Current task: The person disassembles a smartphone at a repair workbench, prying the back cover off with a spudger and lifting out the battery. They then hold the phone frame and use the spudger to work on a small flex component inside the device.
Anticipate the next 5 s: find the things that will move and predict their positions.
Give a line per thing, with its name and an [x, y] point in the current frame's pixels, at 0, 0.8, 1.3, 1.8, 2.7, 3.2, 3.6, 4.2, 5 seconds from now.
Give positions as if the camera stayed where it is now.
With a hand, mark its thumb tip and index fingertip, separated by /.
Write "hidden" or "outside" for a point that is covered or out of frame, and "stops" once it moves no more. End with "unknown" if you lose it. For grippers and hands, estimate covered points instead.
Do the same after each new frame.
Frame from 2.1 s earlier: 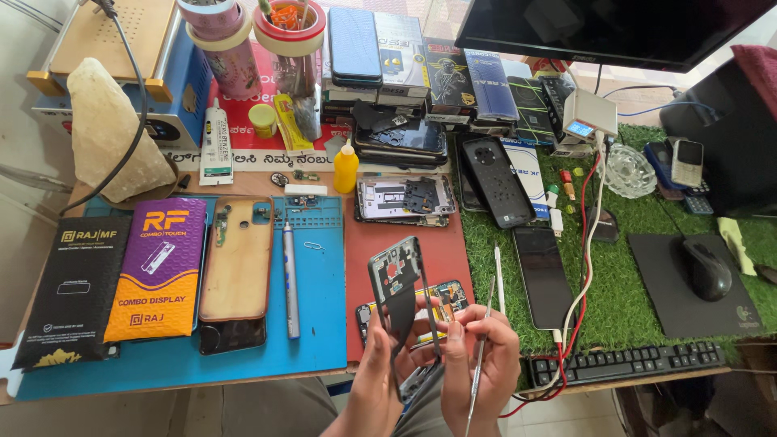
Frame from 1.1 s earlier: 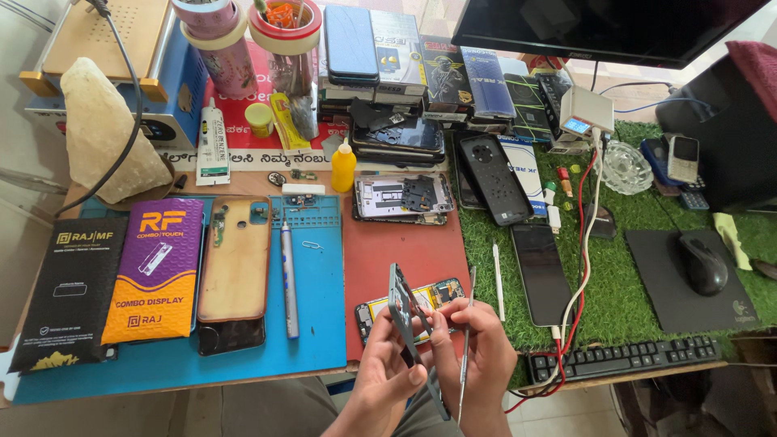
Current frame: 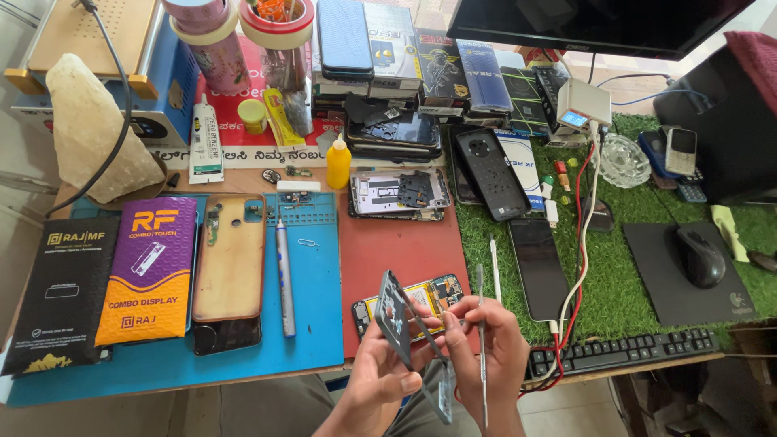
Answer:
dark phone mid-frame: [410, 337] [396, 356] [396, 355] [398, 356] [405, 365] [400, 352] [400, 351] [403, 356] [404, 363]
metal spudger: [482, 345] [456, 374] [460, 370] [482, 372] [491, 361] [501, 377] [463, 374] [459, 375] [455, 376]
left hand: [418, 375]/[415, 303] [401, 346]/[409, 310] [397, 347]/[416, 313] [398, 352]/[421, 315] [415, 378]/[434, 322] [405, 362]/[416, 303] [423, 377]/[421, 310] [435, 386]/[425, 311] [442, 402]/[424, 318]
right hand: [448, 321]/[468, 313] [432, 338]/[449, 341] [435, 340]/[453, 342] [448, 338]/[460, 334] [452, 338]/[464, 332] [462, 357]/[480, 349] [434, 345]/[447, 344] [430, 342]/[448, 337] [428, 341]/[444, 338]

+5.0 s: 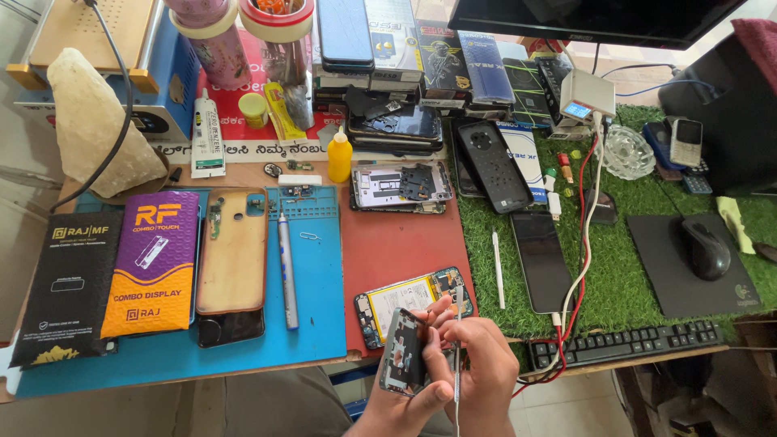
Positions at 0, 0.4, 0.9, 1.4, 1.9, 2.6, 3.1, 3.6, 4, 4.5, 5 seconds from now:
dark phone mid-frame: [407, 356] [404, 351] [410, 352] [412, 348] [409, 341] [410, 342] [408, 342] [407, 340] [411, 343] [397, 340] [399, 325]
left hand: [444, 393]/[427, 311] [441, 381]/[424, 309] [449, 390]/[424, 309] [438, 388]/[425, 317] [410, 366]/[426, 315] [412, 376]/[428, 313] [395, 356]/[432, 313] [406, 362]/[428, 307] [416, 376]/[428, 307] [350, 335]/[427, 307] [363, 329]/[415, 282]
right hand: [431, 334]/[446, 331] [432, 335]/[449, 331] [428, 342]/[447, 334] [429, 339]/[443, 332] [428, 340]/[441, 333] [423, 341]/[440, 335] [435, 342]/[448, 339] [428, 340]/[445, 335] [429, 342]/[446, 337] [437, 348]/[454, 344] [401, 384]/[451, 341]

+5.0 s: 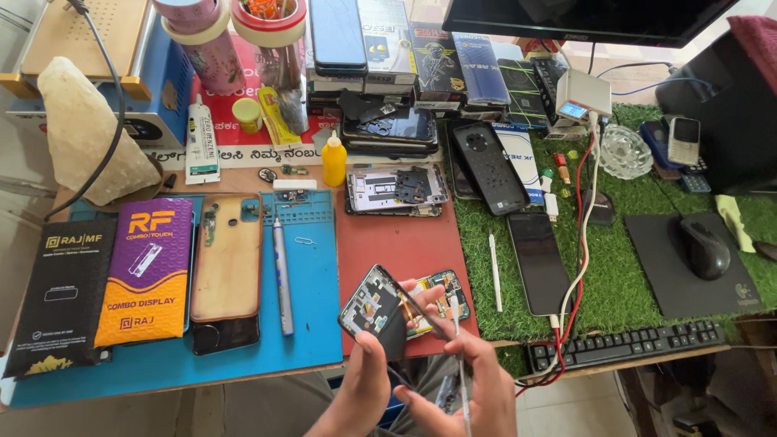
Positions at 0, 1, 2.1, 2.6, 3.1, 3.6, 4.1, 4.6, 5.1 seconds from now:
dark phone mid-frame: [395, 330] [490, 167] stops
metal spudger: [461, 370] [535, 201] [519, 322] [515, 328] [505, 345] [490, 363] [475, 369] [496, 367] [523, 297]
left hand: [358, 335]/[412, 286] [396, 317]/[360, 269] [407, 347]/[382, 276] [409, 347]/[375, 267] [402, 341]/[373, 270] [405, 341]/[379, 271] stops
right hand: [399, 388]/[449, 345] [502, 178]/[541, 170] [479, 310]/[476, 301] [475, 320]/[468, 319] [469, 332]/[466, 327] [456, 341]/[464, 337] [445, 344]/[453, 336] [465, 344]/[468, 333] [509, 286]/[514, 277]

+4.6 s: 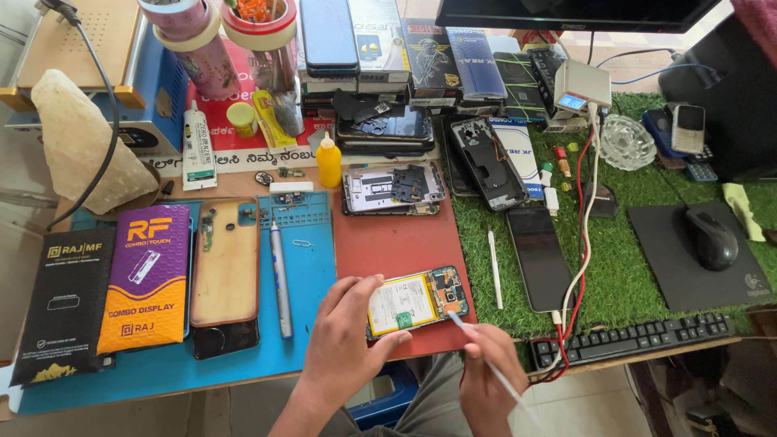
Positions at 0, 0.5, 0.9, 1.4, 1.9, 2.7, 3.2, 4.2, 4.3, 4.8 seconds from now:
metal spudger: [493, 367] [522, 296] [507, 280] stops
right hand: [469, 341]/[471, 330] [512, 282]/[516, 273] [496, 293]/[494, 275] [460, 322]/[448, 305] [455, 317]/[451, 309] [450, 307]/[450, 289] [444, 298]/[442, 288] [452, 285]/[452, 270] [463, 279]/[464, 265] [416, 330]/[405, 306]

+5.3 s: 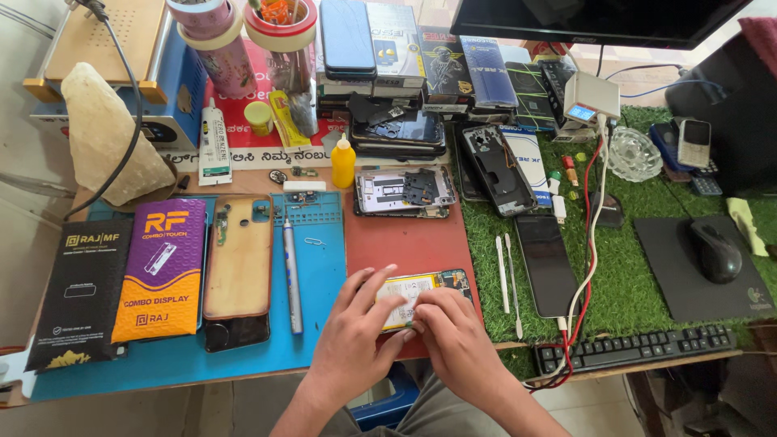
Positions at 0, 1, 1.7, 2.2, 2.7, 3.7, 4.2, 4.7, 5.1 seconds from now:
opened phone with yellow-edged battery: [414, 300] [416, 302] [416, 300] [414, 301] [414, 301] [412, 303] [413, 306] [414, 322] [414, 320]
left hand: [404, 335]/[402, 299] [398, 336]/[390, 278] [404, 337]/[389, 297] [403, 339]/[389, 298] [401, 339]/[389, 296] [402, 343]/[385, 296] [413, 361]/[372, 326] [437, 372]/[378, 323] [439, 372]/[376, 305]
right hand: [422, 328]/[420, 315] [424, 341]/[417, 324] [424, 338]/[420, 321] [422, 337]/[420, 322] [422, 338]/[420, 322] [423, 341]/[418, 323] [437, 337]/[437, 321] [452, 341]/[455, 326] [453, 335]/[455, 320]

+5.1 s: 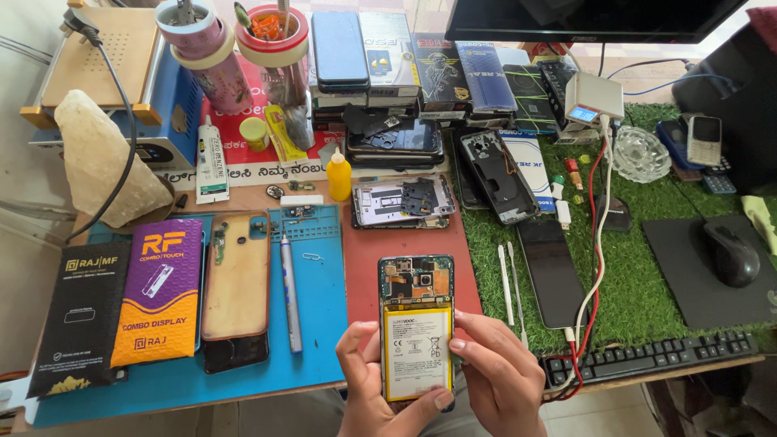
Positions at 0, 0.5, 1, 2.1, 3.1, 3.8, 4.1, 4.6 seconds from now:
opened phone with yellow-edged battery: [418, 334] [419, 329] [422, 315] [414, 300] [406, 293] [408, 297] [408, 299] [413, 301]
left hand: [444, 386]/[379, 318] [445, 385]/[382, 311] [412, 364]/[397, 297] [399, 333]/[399, 291] [401, 319]/[400, 313] [387, 302]/[360, 241] [356, 280]/[351, 274] [401, 334]/[388, 264]
right hand: [457, 349]/[459, 334] [466, 345]/[461, 331] [451, 347]/[449, 335] [424, 326]/[412, 316] [415, 331]/[406, 317] [409, 329]/[402, 315] [409, 333]/[404, 320] [412, 334]/[407, 322]

